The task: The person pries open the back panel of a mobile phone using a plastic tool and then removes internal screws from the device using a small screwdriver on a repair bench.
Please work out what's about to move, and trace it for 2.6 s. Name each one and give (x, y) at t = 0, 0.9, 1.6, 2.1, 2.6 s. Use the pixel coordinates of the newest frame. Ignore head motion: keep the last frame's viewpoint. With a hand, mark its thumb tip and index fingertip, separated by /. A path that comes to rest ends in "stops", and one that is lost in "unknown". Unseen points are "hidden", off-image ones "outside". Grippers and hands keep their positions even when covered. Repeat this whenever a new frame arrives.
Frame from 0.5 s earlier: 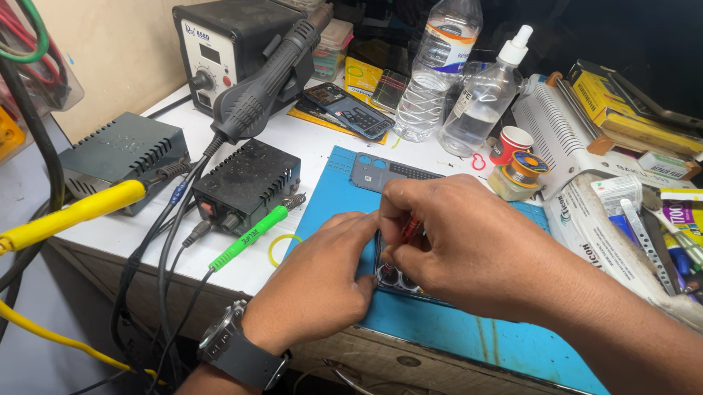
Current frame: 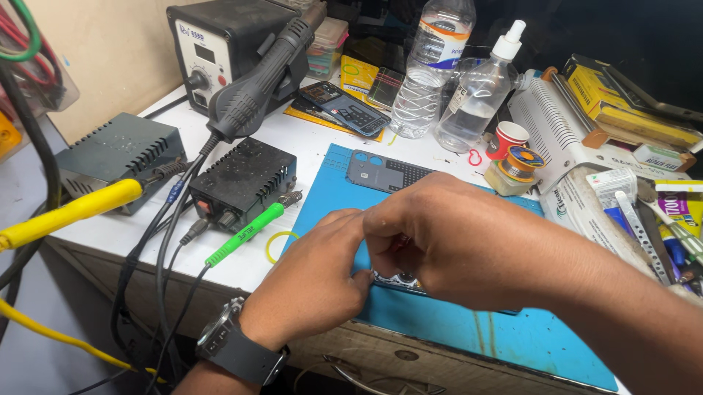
small red screwdriver: (411, 228) (421, 233) (414, 229) (448, 235) (486, 195)
left hand: (365, 275)/(384, 228) (362, 274)/(377, 209) (364, 275)/(374, 215) (360, 275)/(375, 214) (381, 277)/(376, 272)
right hand: (407, 269)/(395, 272) (397, 258)/(399, 235) (406, 255)/(396, 226) (417, 256)/(427, 248) (480, 190)/(486, 184)

